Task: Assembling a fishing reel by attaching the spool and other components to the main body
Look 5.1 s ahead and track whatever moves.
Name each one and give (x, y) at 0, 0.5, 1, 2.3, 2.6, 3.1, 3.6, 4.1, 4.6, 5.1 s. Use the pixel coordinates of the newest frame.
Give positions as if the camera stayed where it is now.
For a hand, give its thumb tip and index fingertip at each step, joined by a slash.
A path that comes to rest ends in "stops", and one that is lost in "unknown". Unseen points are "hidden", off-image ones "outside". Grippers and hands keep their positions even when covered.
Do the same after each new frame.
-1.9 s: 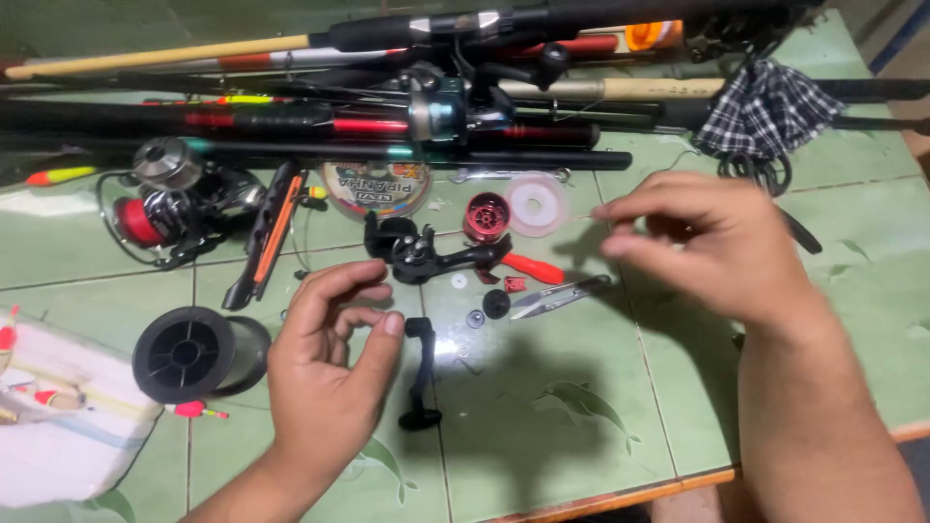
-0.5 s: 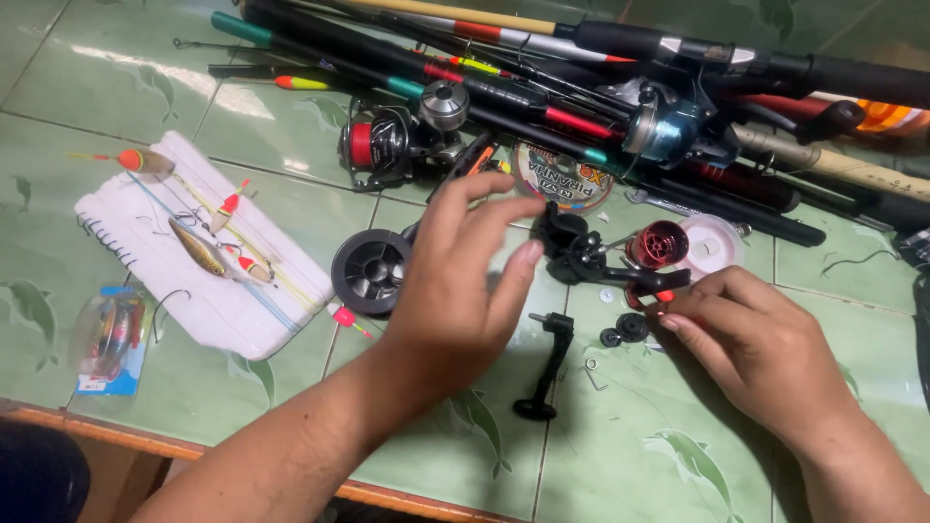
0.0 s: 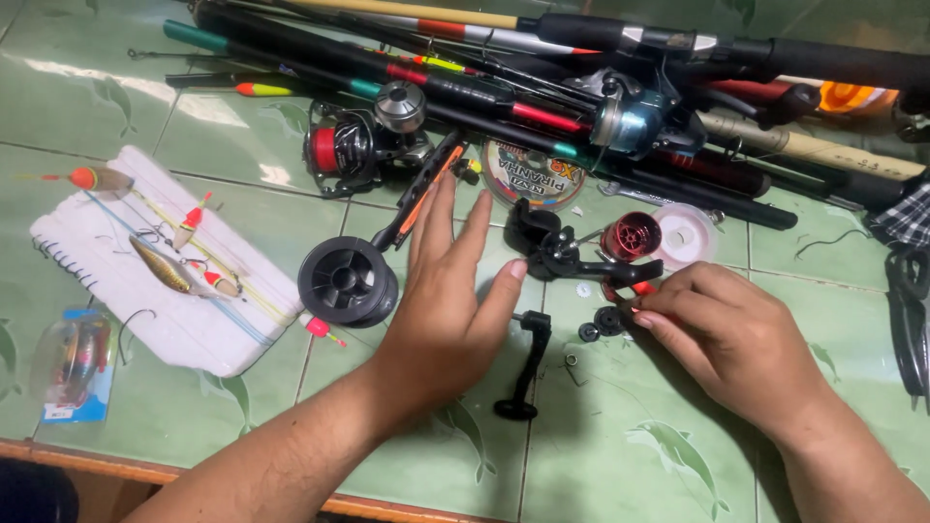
black reel body with shaft: (573, 263) (573, 263) (573, 263) (587, 255) (598, 254) (605, 246) (620, 232) (600, 259) (572, 293) (498, 229)
left hand: (515, 273)/(490, 198) (511, 273)/(481, 186) (519, 281)/(490, 186) (524, 285)/(495, 195) (521, 286)/(497, 197) (536, 297)/(499, 195) (553, 304)/(512, 194) (564, 319)/(557, 211) (565, 321)/(571, 246) (508, 263)/(474, 194)
right hand: (639, 321)/(642, 309) (643, 322)/(651, 302) (654, 296)/(677, 241) (669, 286)/(678, 260) (680, 287)/(691, 258) (682, 293)/(693, 266) (688, 290)/(704, 267) (679, 317)/(693, 292) (652, 343)/(664, 318) (702, 283)/(720, 241)

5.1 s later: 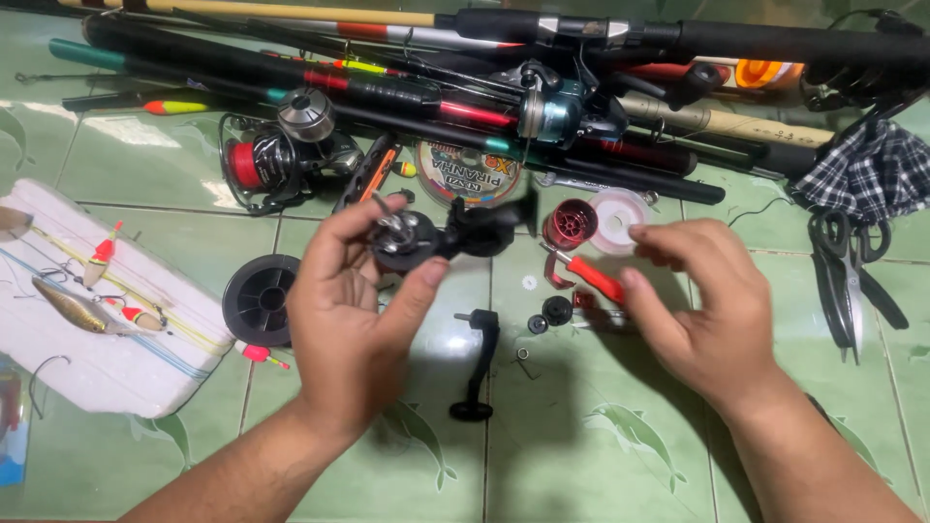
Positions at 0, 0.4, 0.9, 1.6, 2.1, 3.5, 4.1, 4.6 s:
black reel body with shaft: (426, 240) (430, 242) (438, 249) (453, 258) (486, 298) (454, 304) (453, 315) (448, 314)
black reel rotor: (474, 218) (474, 218) (474, 218) (484, 232) (525, 196) (397, 305) (427, 312) (447, 301)
left hand: (435, 274)/(393, 207) (439, 276)/(398, 206) (447, 283)/(415, 215) (459, 298)/(430, 226) (488, 332)/(470, 263) (496, 336)/(482, 265) (498, 339)/(470, 276) (494, 339)/(461, 274)
right hand: (628, 273)/(639, 231) (591, 269)/(593, 234) (520, 260)/(539, 221) (527, 254)/(535, 228) (601, 231)/(632, 181) (523, 315)/(531, 291) (545, 323)/(516, 253) (551, 324)/(530, 254)

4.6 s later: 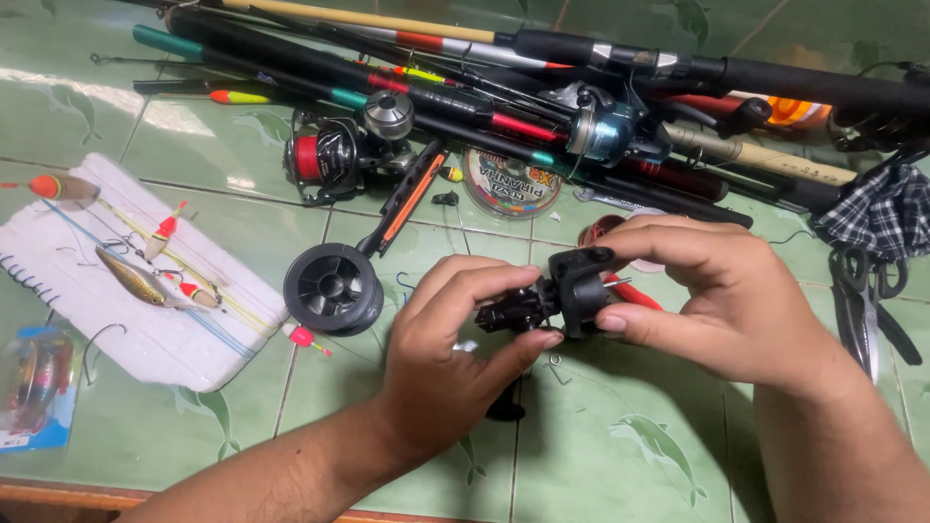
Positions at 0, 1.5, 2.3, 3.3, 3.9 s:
left hand: (557, 338)/(530, 274) (559, 338)/(542, 270) (538, 325)/(538, 277) (539, 327)/(549, 273) (545, 333)/(547, 290)
right hand: (605, 329)/(591, 261) (595, 278)/(601, 320) (587, 327)/(566, 256) (577, 367)/(591, 268) (584, 329)/(608, 299)

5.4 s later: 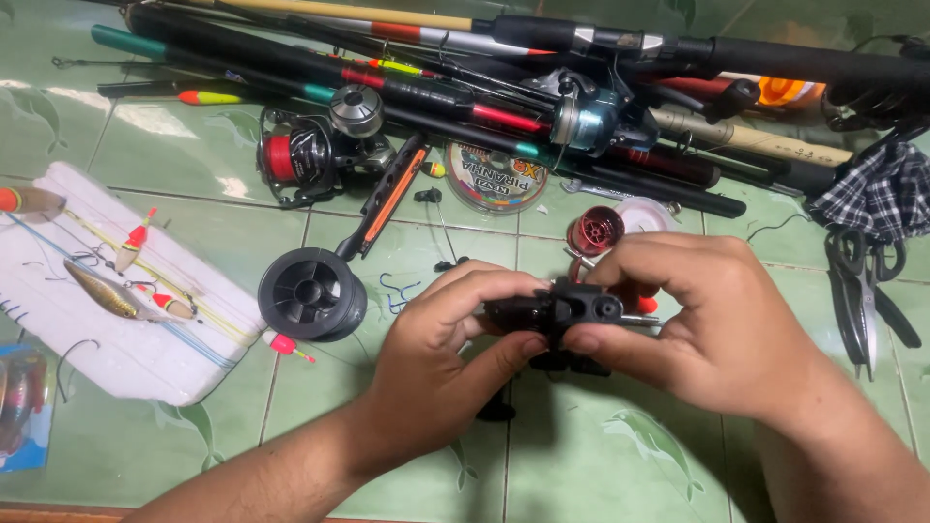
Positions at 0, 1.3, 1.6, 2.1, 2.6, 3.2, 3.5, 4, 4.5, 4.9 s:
black reel body with shaft: (516, 315) (524, 323) (508, 313) (499, 300) (500, 301) (511, 316) (510, 314) (518, 317) (504, 308) (501, 304)
black reel rotor: (581, 309) (580, 303) (571, 301) (561, 284) (563, 287) (579, 308) (575, 303) (564, 300) (562, 290) (552, 294)
left hand: (537, 346)/(546, 290) (542, 349)/(545, 304) (533, 337)/(534, 290) (524, 324)/(524, 277) (524, 332)/(524, 276) (542, 345)/(543, 296) (538, 337)/(536, 292) (530, 338)/(533, 300) (526, 328)/(526, 288) (500, 310)/(509, 264)
right hand: (580, 344)/(600, 318) (577, 358)/(571, 326) (586, 387)/(576, 225) (577, 354)/(568, 205) (581, 363)/(565, 220) (583, 351)/(602, 323) (576, 334)/(606, 331) (598, 298)/(558, 303) (579, 359)/(553, 239) (562, 331)/(542, 257)

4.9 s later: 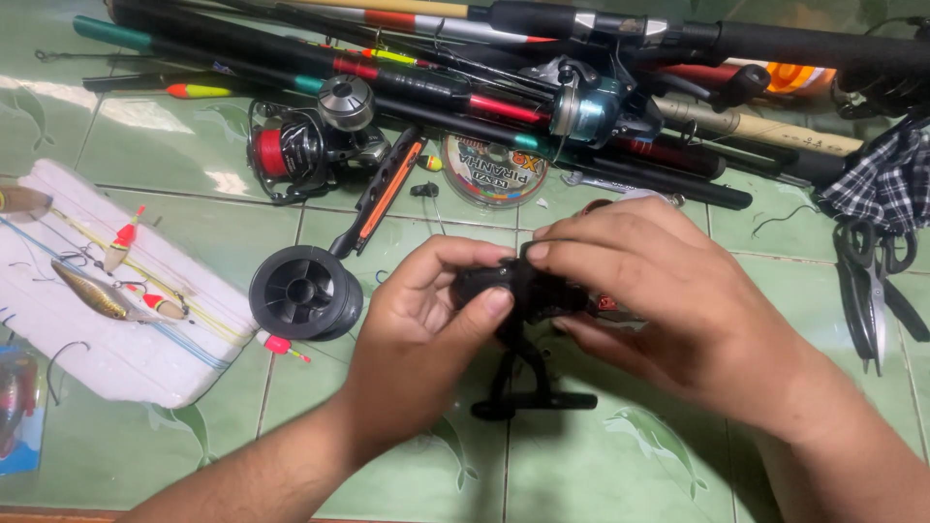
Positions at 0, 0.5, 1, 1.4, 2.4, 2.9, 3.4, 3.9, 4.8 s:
black reel body with shaft: (497, 302) (497, 330) (505, 304) (512, 316) (478, 300) (482, 310) (482, 318) stops
black reel rotor: (549, 291) (534, 285) (549, 289) (561, 296) (505, 263) (512, 270) (506, 280) (504, 280) (496, 275)
black round drag knob: hidden hidden hidden hidden (587, 321) (587, 321) (594, 319) (590, 319) (596, 275)
left hand: (496, 308)/(504, 260) (484, 275)/(517, 266) (502, 296)/(519, 255) (533, 340)/(531, 300) (423, 234)/(493, 247) (454, 248)/(509, 256) (461, 255)/(506, 263) (458, 261)/(508, 248) (449, 257)/(504, 250)
right hand: (560, 329)/(537, 253) (554, 340)/(519, 286) (574, 353)/(550, 225) (595, 354)/(546, 253) (706, 329)/(672, 242) (632, 327)/(614, 301) (611, 332)/(598, 305) (628, 324)/(597, 300) (601, 291)/(595, 257)

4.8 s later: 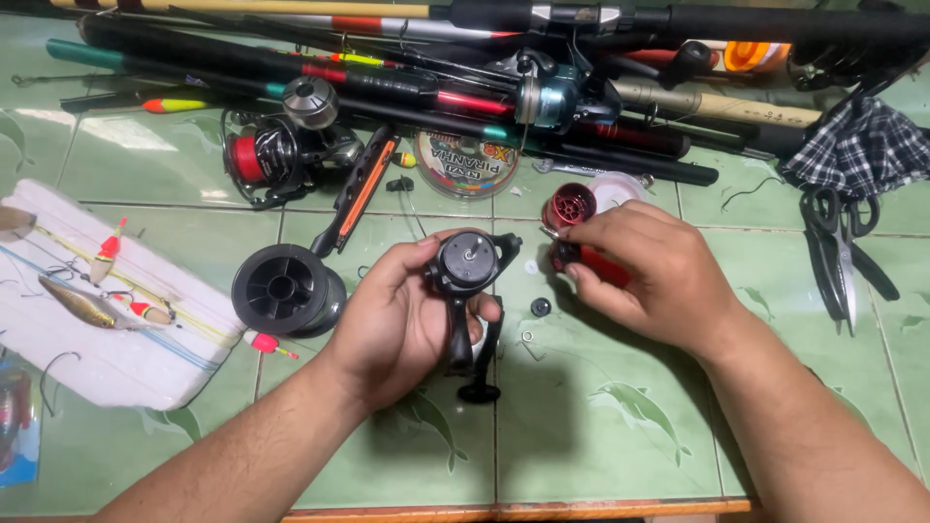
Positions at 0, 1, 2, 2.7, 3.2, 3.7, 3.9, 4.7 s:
black reel body with shaft: (456, 302) (453, 307) (457, 288) (429, 267) (461, 289) (474, 302) (476, 299) (484, 312)
black reel rotor: (472, 260) (470, 262) (461, 242) (437, 217) (475, 247) (510, 278) (517, 284) (532, 305)
black round drag knob: (565, 254) (564, 252) (620, 212) (531, 278) (531, 278) hidden hidden hidden
small metal nut: (526, 336) (526, 336) (526, 336) (526, 336) (526, 342) (612, 285) (590, 298) (556, 318)
left hand: (426, 245)/(478, 237) (427, 247)/(477, 237) (419, 246)/(466, 193) (383, 212)/(440, 173) (428, 247)/(471, 207) (478, 286)/(506, 229) (491, 306)/(520, 241) (515, 347)/(531, 263)
right hand: (572, 270)/(564, 237) (580, 269)/(576, 241) (615, 236)/(637, 204) (558, 317)/(556, 302) (535, 352)/(520, 339) (603, 293)/(617, 276) (577, 311)/(593, 288) (551, 327)/(563, 303)

